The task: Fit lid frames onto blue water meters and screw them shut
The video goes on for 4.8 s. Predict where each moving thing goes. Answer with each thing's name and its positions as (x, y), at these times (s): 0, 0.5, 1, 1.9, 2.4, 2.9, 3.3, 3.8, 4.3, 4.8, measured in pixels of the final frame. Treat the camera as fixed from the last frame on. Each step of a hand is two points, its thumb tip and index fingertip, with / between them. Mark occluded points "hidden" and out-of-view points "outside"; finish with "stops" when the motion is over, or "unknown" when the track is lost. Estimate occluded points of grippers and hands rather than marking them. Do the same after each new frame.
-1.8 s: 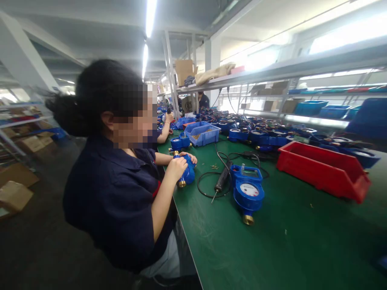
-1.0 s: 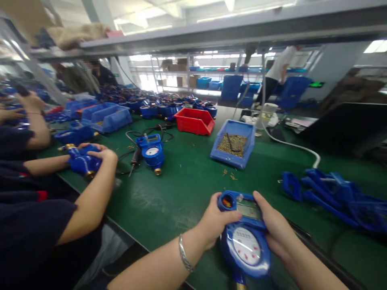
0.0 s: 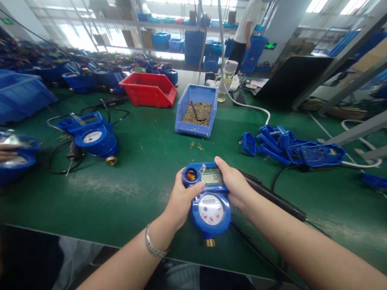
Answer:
left hand: (204, 182)/(192, 170) (205, 184)/(192, 170) (205, 184)/(191, 171) (199, 173)/(195, 169) (206, 180)/(194, 169) (207, 181)/(193, 169) (208, 186)/(194, 169) (208, 197)/(192, 170) (208, 197)/(192, 170) (206, 179)/(193, 169)
right hand: (214, 160)/(209, 168) (214, 161)/(209, 168) (215, 158)/(208, 169) (216, 162)/(209, 169) (215, 155)/(209, 166) (216, 158)/(211, 169) (212, 188)/(215, 158) (211, 193)/(212, 161) (214, 193)/(212, 161) (218, 175)/(214, 159)

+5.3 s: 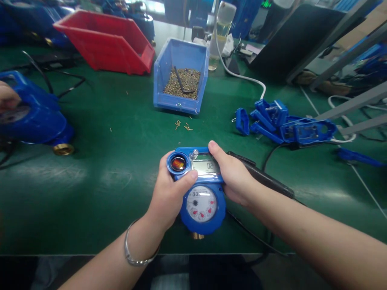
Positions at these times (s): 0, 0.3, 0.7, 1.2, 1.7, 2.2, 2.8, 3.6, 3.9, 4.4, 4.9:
blue water meter with brass fittings: (199, 189) (199, 190) (198, 189) (198, 189) (200, 185) (193, 182) (192, 201) (176, 196) (171, 187) (168, 167) (167, 169)
left hand: (197, 169)/(182, 153) (197, 169)/(183, 155) (197, 171)/(184, 156) (197, 170)/(185, 154) (201, 185)/(192, 146) (174, 182)/(170, 161) (180, 199)/(189, 188) (170, 197)/(180, 190) (169, 183)/(174, 181) (159, 166)/(166, 165) (158, 169)/(166, 166)
right hand: (207, 142)/(198, 152) (208, 141)/(197, 153) (210, 134)/(201, 153) (209, 136)/(199, 153) (219, 159)/(210, 151) (207, 205)/(214, 173) (231, 220)/(213, 214) (174, 198)/(178, 193) (164, 187)/(163, 182) (187, 125)/(192, 122) (176, 125)/(180, 122)

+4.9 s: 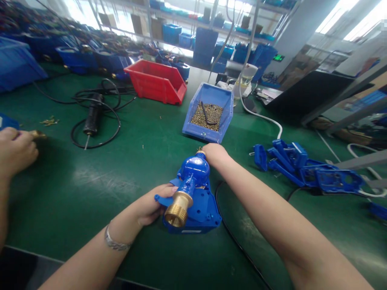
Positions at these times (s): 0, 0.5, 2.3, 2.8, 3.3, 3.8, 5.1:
blue water meter with brass fittings: (191, 196) (191, 197) (188, 175) (188, 164) (188, 156) (192, 194) hidden
small brass screw: hidden (216, 156) hidden hidden hidden (222, 198) hidden
left hand: (184, 194)/(189, 193) (183, 194)/(187, 194) (49, 118)/(78, 141) unknown
right hand: (198, 152)/(201, 149) (223, 153)/(220, 155) unknown

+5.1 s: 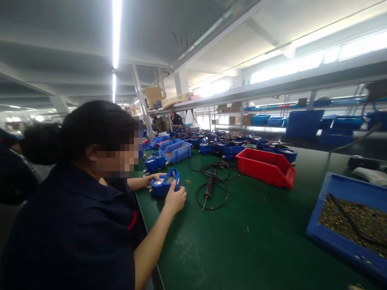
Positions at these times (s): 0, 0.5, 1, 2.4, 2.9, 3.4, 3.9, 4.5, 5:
left hand: (209, 186)/(215, 183) (246, 222)/(254, 225) outside outside outside outside outside unknown

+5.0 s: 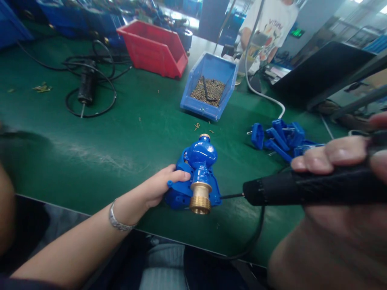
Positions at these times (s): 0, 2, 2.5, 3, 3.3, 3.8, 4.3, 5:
blue water meter with brass fittings: (196, 176) (199, 177) (204, 179) (203, 177) (200, 173) (202, 172) (204, 177) (204, 177)
black electric screwdriver: (317, 185) hidden (321, 228) (277, 188) (239, 173) (224, 178) (228, 177) (257, 180)
small brass screw: hidden hidden hidden hidden hidden hidden (188, 142) (187, 159)
left hand: (193, 176)/(194, 173) (194, 178)/(196, 175) (192, 182)/(194, 173) (191, 179)/(192, 173) (191, 183)/(194, 170) (191, 182)/(194, 170) (186, 145)/(186, 146) (179, 159)/(186, 160)

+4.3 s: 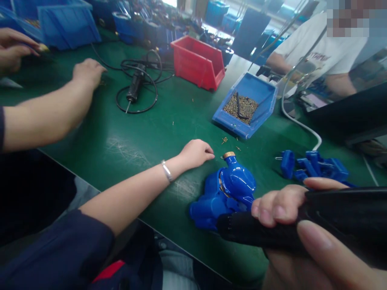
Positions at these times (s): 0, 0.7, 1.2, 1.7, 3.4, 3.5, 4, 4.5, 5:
blue water meter with brass fittings: (225, 193) (225, 193) (225, 193) (229, 202) (243, 213) (243, 213) (227, 196) (227, 202) (243, 225)
black electric screwdriver: (305, 224) (354, 243) (357, 220) (358, 205) hidden (345, 216) (340, 249) stops
small brass screw: (215, 156) (217, 175) hidden hidden hidden hidden hidden hidden hidden
left hand: (214, 159)/(212, 159) (210, 174)/(216, 176) (222, 193)/(222, 197) (226, 202)/(209, 173) (229, 209)/(204, 177) (241, 209)/(223, 170) (292, 261)/(274, 233) (274, 250)/(275, 238) (265, 229)/(261, 209)

